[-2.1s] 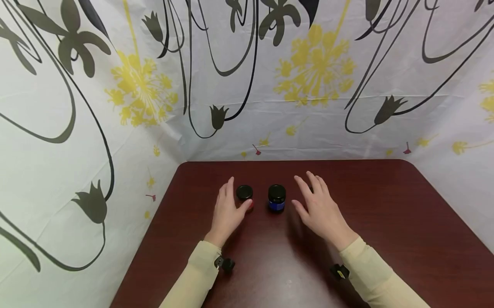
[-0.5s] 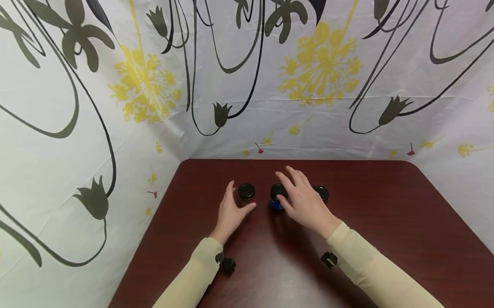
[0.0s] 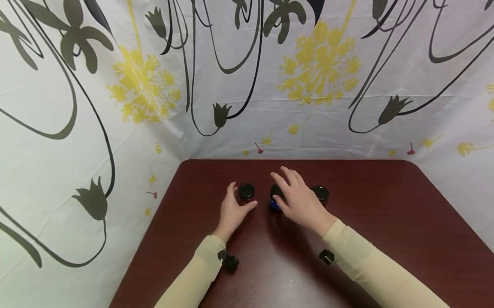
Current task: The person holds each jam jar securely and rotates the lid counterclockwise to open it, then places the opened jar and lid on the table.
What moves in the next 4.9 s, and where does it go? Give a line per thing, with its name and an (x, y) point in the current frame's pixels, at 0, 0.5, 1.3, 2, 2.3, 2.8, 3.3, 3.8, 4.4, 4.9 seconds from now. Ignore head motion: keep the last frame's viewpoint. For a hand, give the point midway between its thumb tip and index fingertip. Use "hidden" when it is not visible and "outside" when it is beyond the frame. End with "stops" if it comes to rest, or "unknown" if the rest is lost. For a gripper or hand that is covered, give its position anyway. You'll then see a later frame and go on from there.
left hand: (249, 191) (251, 192) (251, 195) (254, 194) (254, 194) (255, 196) (255, 197) (256, 196) stops
right hand: (278, 186) (274, 187) (264, 191) (262, 193) (260, 193) (259, 193) (257, 191) stops

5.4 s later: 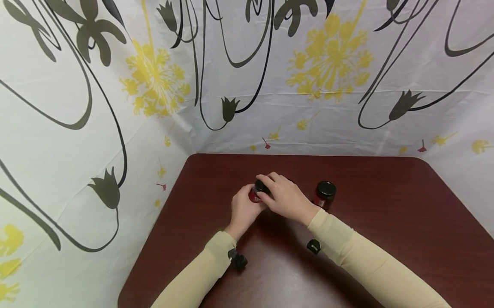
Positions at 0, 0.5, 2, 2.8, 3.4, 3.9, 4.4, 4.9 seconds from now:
black jar lid with white underside: (262, 186) (264, 187) (270, 191) (267, 187) stops

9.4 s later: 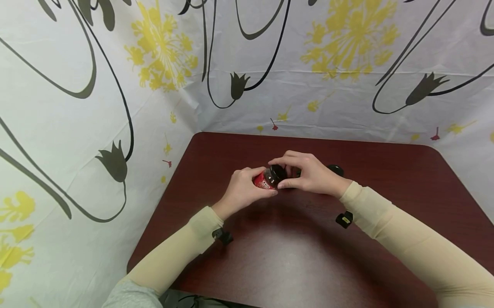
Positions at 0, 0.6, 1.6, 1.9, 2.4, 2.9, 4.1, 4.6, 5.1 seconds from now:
black jar lid with white underside: (279, 174) (277, 174) (274, 176) (274, 176) (275, 174) (276, 173) (280, 173) (289, 166) (297, 167)
right hand: (281, 177) (279, 177) (274, 171) (274, 172) (274, 172) (275, 172) (282, 170) (290, 166) (297, 166)

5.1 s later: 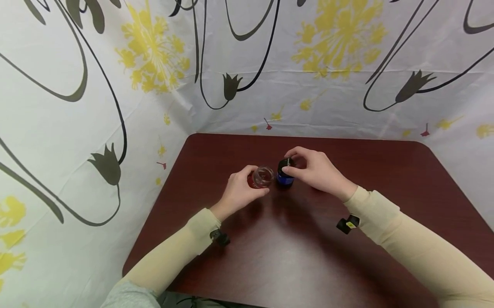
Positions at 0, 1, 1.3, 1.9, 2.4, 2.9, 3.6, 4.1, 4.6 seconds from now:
small glass jam jar with red label: (260, 178) (255, 173) (252, 169) (242, 166) (239, 165) (236, 163) stops
black jar lid with white underside: (289, 165) (300, 175) (302, 179) (313, 186) (324, 193) (337, 194) (357, 193) (370, 192) (377, 191)
left hand: (269, 180) (265, 175) (261, 171) (252, 169) (247, 167) (244, 166) (244, 163) stops
right hand: (290, 164) (306, 176) (310, 180) (322, 190) (334, 199) (346, 200) (366, 199) (373, 190) (380, 190)

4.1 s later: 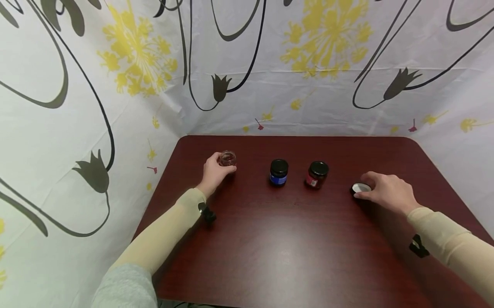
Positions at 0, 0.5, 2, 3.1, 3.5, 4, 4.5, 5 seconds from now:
right hand: (364, 188) (371, 187) (370, 184) (364, 170) (357, 166) (348, 162) (342, 159) (332, 156)

